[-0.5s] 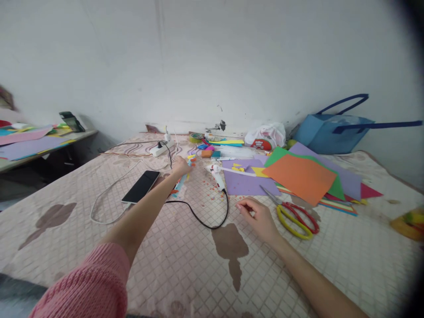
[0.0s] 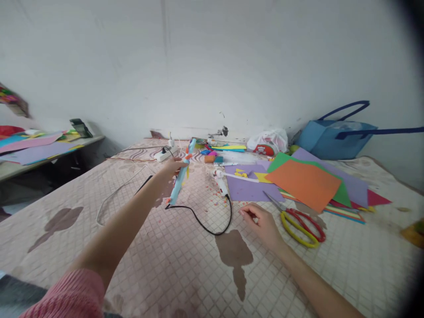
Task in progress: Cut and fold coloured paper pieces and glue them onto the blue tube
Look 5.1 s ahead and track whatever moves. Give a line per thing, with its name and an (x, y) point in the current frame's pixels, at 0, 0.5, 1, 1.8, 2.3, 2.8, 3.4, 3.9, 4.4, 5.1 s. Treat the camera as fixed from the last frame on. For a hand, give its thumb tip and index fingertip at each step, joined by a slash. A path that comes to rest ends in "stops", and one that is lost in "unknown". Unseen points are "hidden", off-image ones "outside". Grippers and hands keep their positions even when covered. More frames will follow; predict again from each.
decorated light blue paper tube: (181, 178) (182, 160) (187, 150) (191, 168) (193, 178) stops
left hand: (190, 165)/(184, 160) (187, 156)/(184, 151) (185, 160)/(182, 144) unknown
right hand: (244, 212)/(241, 216) (244, 212)/(241, 217) (243, 212)/(240, 217) (242, 213)/(239, 218) (242, 214)/(240, 218) (242, 214)/(239, 218) (247, 210)/(245, 214) (297, 193)/(297, 199) (284, 208)/(285, 203) unknown

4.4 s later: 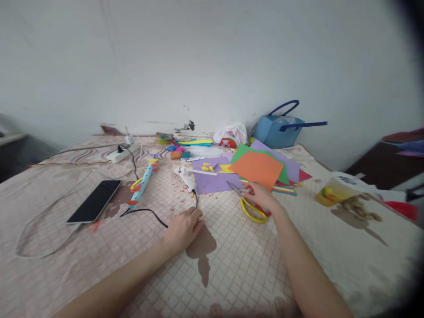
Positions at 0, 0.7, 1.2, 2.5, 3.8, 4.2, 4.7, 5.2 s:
green paper sheet: (258, 153) (258, 153) (260, 164) (280, 164) stops
orange paper sheet: (257, 168) (257, 168) (255, 157) (250, 161) stops
left hand: (201, 222)/(201, 221) (204, 222)/(199, 229) stops

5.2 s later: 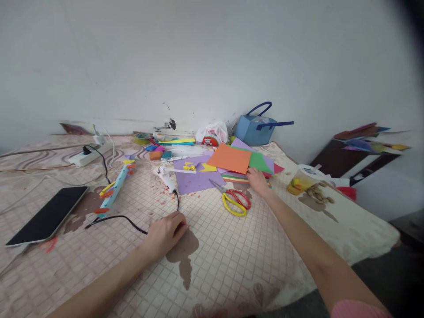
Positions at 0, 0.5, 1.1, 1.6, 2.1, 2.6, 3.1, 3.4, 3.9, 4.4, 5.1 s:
green paper sheet: (256, 161) (255, 159) (268, 159) (322, 92) (248, 178) (232, 222) (231, 231) (233, 225) (228, 240) (221, 245) (217, 245)
orange paper sheet: (230, 158) (230, 159) (245, 154) (233, 163) stops
white hot glue gun: (168, 178) (168, 178) (168, 178) (168, 178) (168, 178) (168, 178) (168, 178) (168, 178) (168, 178) (168, 178) (161, 172)
left hand: (186, 224)/(183, 230) (185, 225)/(183, 230) (186, 228)/(184, 230) (185, 227)/(184, 229) (186, 226)/(180, 230) (186, 223)/(185, 225) (204, 266)/(206, 234) (205, 269)/(212, 258) (183, 258)/(193, 248) (165, 236)/(167, 234) (144, 235)/(146, 237)
right hand: (250, 176)/(245, 178) (252, 169)/(252, 168) (268, 141)/(269, 143) (297, 102)/(301, 86) (278, 191)/(274, 180) (266, 225)/(261, 221) (264, 232)/(260, 229) (266, 235)/(264, 232) (262, 243)/(255, 239) (258, 227)/(251, 223) (161, 184)/(165, 183)

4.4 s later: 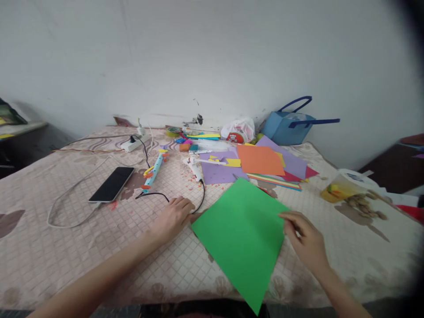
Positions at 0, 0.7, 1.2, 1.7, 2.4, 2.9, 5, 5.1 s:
green paper sheet: (243, 234) (240, 232) (240, 232) (240, 232) (240, 234) (241, 233) (219, 224) (218, 225)
white hot glue gun: (195, 167) (190, 162) (185, 159) stops
left hand: (194, 215)/(195, 214) (177, 211)/(178, 213) (175, 204)/(174, 208) (197, 207)/(194, 207) (218, 213)/(215, 200) (218, 197)/(213, 199) (211, 193)/(207, 196) (210, 189)/(208, 193)
right hand: (284, 223)/(276, 218) (189, 172)/(193, 172) (186, 168)/(189, 165) (245, 166)/(245, 171) (251, 186)/(255, 187) (249, 185)/(254, 187) unknown

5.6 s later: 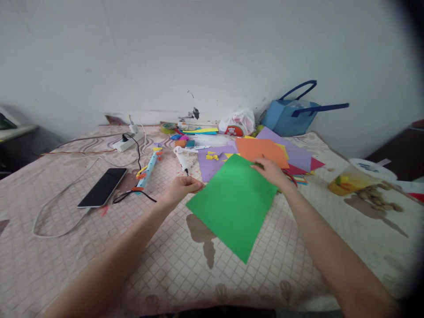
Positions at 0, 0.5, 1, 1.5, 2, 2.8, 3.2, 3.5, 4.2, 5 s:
green paper sheet: (236, 201) (234, 196) (236, 193) (237, 197) (237, 193) stops
left hand: (204, 184)/(203, 187) (206, 188)/(204, 191) (218, 225)/(224, 209) (208, 222)/(217, 221) (209, 210)/(205, 213) (206, 209)/(210, 196) (207, 209)/(211, 197) (208, 209)/(210, 197) (206, 209)/(208, 191) (206, 208)/(209, 193)
right hand: (252, 166)/(251, 167) (239, 186)/(235, 184) (258, 241)/(238, 229) (275, 234)/(266, 232) (268, 222)/(269, 220) (265, 216)/(268, 207) (265, 217)/(267, 204) (265, 216)/(267, 204) (269, 218)/(267, 204) (270, 217)/(267, 203)

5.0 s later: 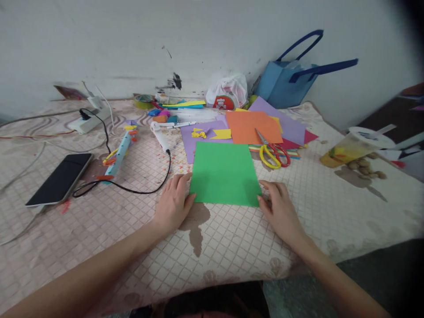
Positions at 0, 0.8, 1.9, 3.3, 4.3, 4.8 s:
left hand: (192, 193)/(194, 176) (193, 197)/(212, 184) (224, 230)/(229, 205) (228, 240)/(228, 204) unknown

